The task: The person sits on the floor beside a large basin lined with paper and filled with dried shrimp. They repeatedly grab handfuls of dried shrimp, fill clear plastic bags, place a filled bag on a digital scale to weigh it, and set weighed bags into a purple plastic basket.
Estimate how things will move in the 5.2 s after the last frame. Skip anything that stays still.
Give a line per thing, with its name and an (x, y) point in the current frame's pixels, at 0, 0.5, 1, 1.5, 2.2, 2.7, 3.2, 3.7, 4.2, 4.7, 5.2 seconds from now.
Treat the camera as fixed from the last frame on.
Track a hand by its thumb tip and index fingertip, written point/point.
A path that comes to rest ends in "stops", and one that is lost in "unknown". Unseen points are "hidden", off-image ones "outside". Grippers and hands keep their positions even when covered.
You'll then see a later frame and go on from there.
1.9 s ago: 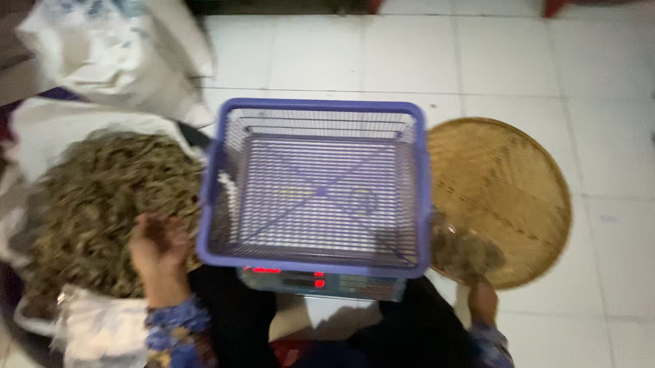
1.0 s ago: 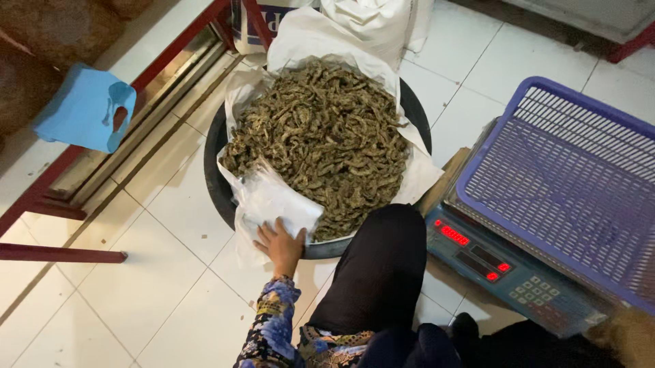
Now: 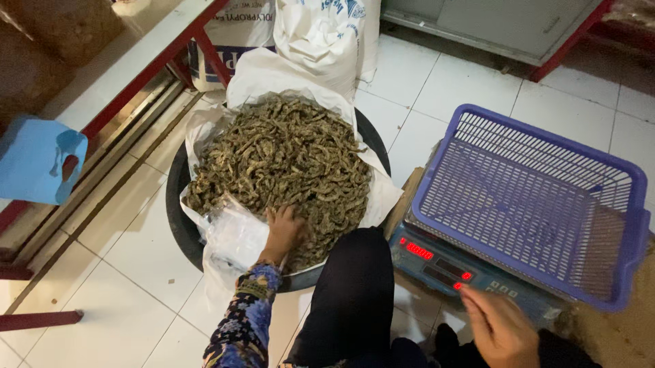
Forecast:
clear plastic bag: (278, 230) (316, 267) (348, 315) (355, 297) (340, 320) (294, 285) (311, 271) (302, 262) (255, 297) (280, 304) (289, 251)
left hand: (303, 228)/(304, 219) (301, 273)/(300, 269) (357, 323)/(365, 301) (356, 322)/(357, 320) (337, 306)/(346, 318) (293, 278)/(285, 283) (320, 290)/(314, 282) (315, 313)/(310, 306) (255, 317)/(227, 291) (252, 300)/(265, 269) (253, 231)/(263, 228)
right hand: (464, 300)/(466, 286) (360, 263)/(360, 239) (389, 306)/(399, 263) (393, 337)/(404, 294) (374, 317)/(380, 278) (305, 325)/(296, 309) (327, 284)/(313, 263) (312, 295)/(304, 263) (297, 330)/(278, 301) (290, 327)/(263, 300) (298, 261)/(277, 240)

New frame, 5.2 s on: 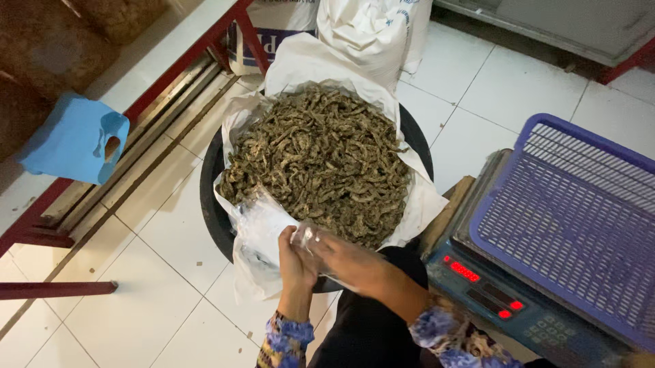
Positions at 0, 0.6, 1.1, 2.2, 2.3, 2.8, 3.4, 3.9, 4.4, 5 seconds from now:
clear plastic bag: (319, 250) (330, 234) (308, 215) (302, 220) (306, 219) (326, 210) (309, 216) (313, 211) (318, 195) (303, 212)
left hand: (284, 226)/(292, 223) (304, 217)/(316, 215) (269, 195)/(283, 197) (268, 221)/(290, 214) (274, 218)/(298, 209) (291, 211)/(313, 208) (272, 212)/(295, 209) (277, 211)/(299, 204) (280, 204)/(301, 197) (261, 213)/(283, 205)
right hand: (329, 264)/(308, 240) (321, 244)/(311, 240) (387, 204)/(375, 187) (361, 185)/(359, 164) (362, 187)/(358, 172) (384, 171)/(382, 166) (376, 151)/(382, 144) (367, 162)/(366, 154) (345, 171)/(338, 166) (361, 202)/(358, 179)

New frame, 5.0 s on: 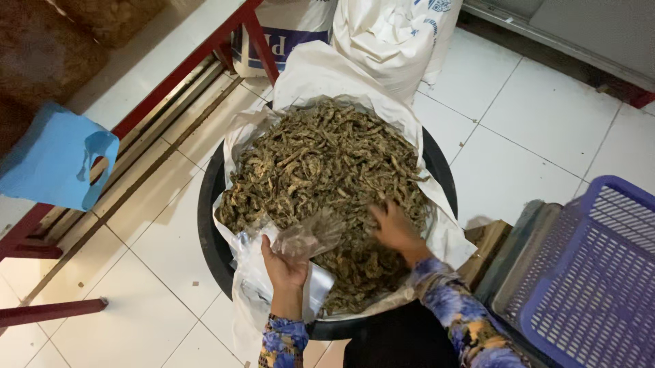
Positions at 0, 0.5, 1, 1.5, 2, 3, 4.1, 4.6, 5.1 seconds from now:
clear plastic bag: (309, 236) (314, 240) (339, 237) (315, 244) (311, 249) (332, 237) (328, 285) (329, 290) (320, 277)
left hand: (263, 238)/(287, 228) (272, 243)/(291, 236) (296, 232)/(321, 227) (272, 242)/(297, 237) (268, 249)/(295, 240) (284, 233)/(308, 228) (300, 272)/(313, 264) (292, 265)/(313, 259) (281, 265)/(305, 254)
right hand: (372, 229)/(370, 203) (389, 221)/(390, 218) (369, 224)/(373, 220) (411, 174)/(413, 170) (386, 221)/(395, 187) (385, 233)/(379, 227) (332, 303)/(320, 283) (371, 296)/(346, 287) (387, 201)/(386, 179)

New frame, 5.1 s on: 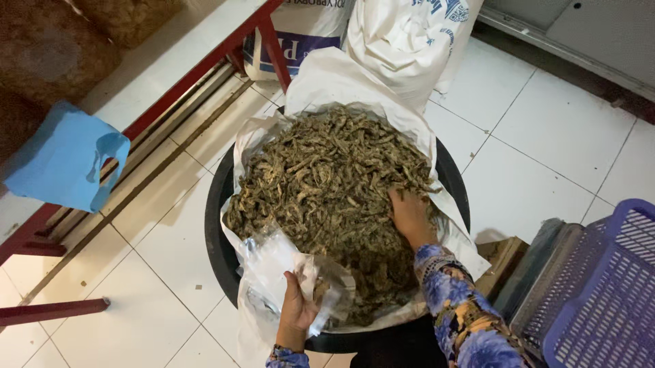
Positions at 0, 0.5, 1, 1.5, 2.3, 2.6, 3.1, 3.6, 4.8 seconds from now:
clear plastic bag: (325, 285) (331, 252) (348, 245) (346, 257) (356, 271) (352, 271) (351, 306) (310, 299) (327, 252)
handful of dried shrimp: hidden (396, 193) (399, 222) (406, 274) hidden hidden hidden hidden hidden
handful of dried shrimp: hidden hidden hidden hidden hidden hidden hidden (360, 202) (385, 238)
left hand: (286, 272)/(310, 261) (295, 253)/(313, 242) (310, 252)/(330, 237) (305, 250)/(318, 240) (327, 256)/(334, 249) (324, 261)/(328, 251) (316, 283)/(327, 271) (276, 295)/(295, 280) (290, 263)/(291, 249)
right hand: (395, 210)/(395, 187) (392, 200)/(396, 184) (412, 237)/(410, 220) (413, 291)/(418, 267) (406, 295)/(405, 274) (391, 280)/(386, 263) (381, 320)/(357, 304) (366, 213)/(362, 199) (373, 240)/(382, 232)

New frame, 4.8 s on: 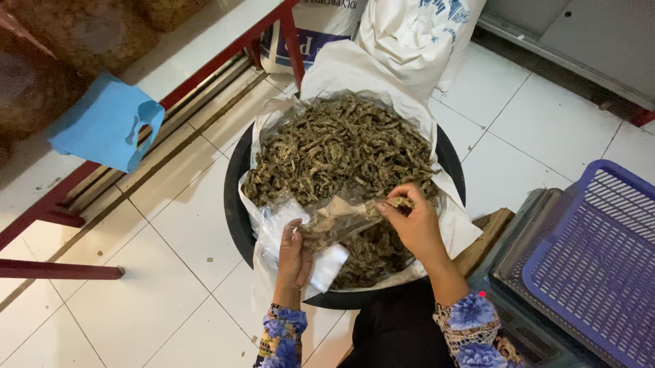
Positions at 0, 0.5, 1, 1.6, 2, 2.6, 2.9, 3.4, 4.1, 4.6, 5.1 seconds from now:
clear plastic bag: (336, 221) (334, 230) (335, 239) (333, 246) (333, 246) (328, 256) (325, 267) (291, 270) (328, 242) (342, 232) (341, 248)
left hand: (300, 232)/(301, 221) (299, 237)/(302, 226) (297, 247)/(301, 236) (301, 244)/(305, 237) (307, 251)/(307, 236) (305, 263)/(309, 243) (304, 276)/(314, 254) (274, 275)/(290, 262) (302, 255)/(304, 243) (318, 243)/(313, 232) (319, 252)/(317, 240)
right hand: (379, 206)/(387, 200) (368, 220)/(356, 214) (367, 231)/(353, 225) (359, 242)/(344, 228) (348, 240)/(337, 228) (349, 239)/(340, 230) (336, 257)/(332, 249) (385, 189)/(378, 182) (389, 207)/(380, 197) (380, 220)/(381, 213) (360, 257)/(359, 257)

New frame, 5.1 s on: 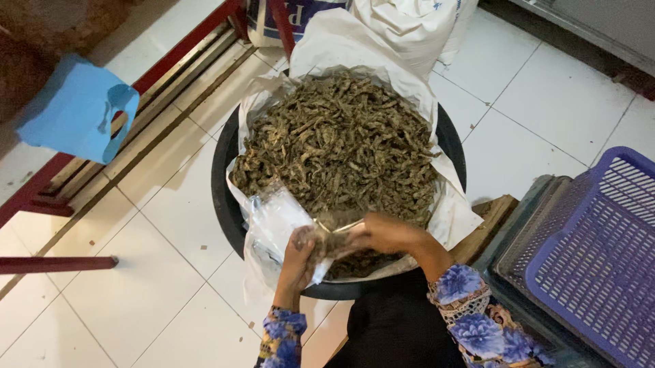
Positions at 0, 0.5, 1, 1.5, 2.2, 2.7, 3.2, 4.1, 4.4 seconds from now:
clear plastic bag: (336, 236) (316, 259) (317, 246) (326, 223) (342, 218) (343, 230) (351, 233) (343, 255) (345, 256)
left hand: (314, 240)/(311, 227) (285, 265)/(290, 253) (290, 255)/(291, 243) (294, 239)/(295, 228) (309, 228)/(308, 217) (320, 231)/(317, 218) (323, 233)/(320, 223) (311, 244)/(323, 235) (311, 241)/(324, 235)
right hand: (355, 247)/(354, 245) (364, 198)/(365, 190) (366, 202)/(374, 205) (364, 199)/(364, 192) (404, 213)/(395, 206) (379, 222)/(372, 214) (384, 211)/(383, 213) (369, 252)/(361, 244) (372, 255)/(365, 246)

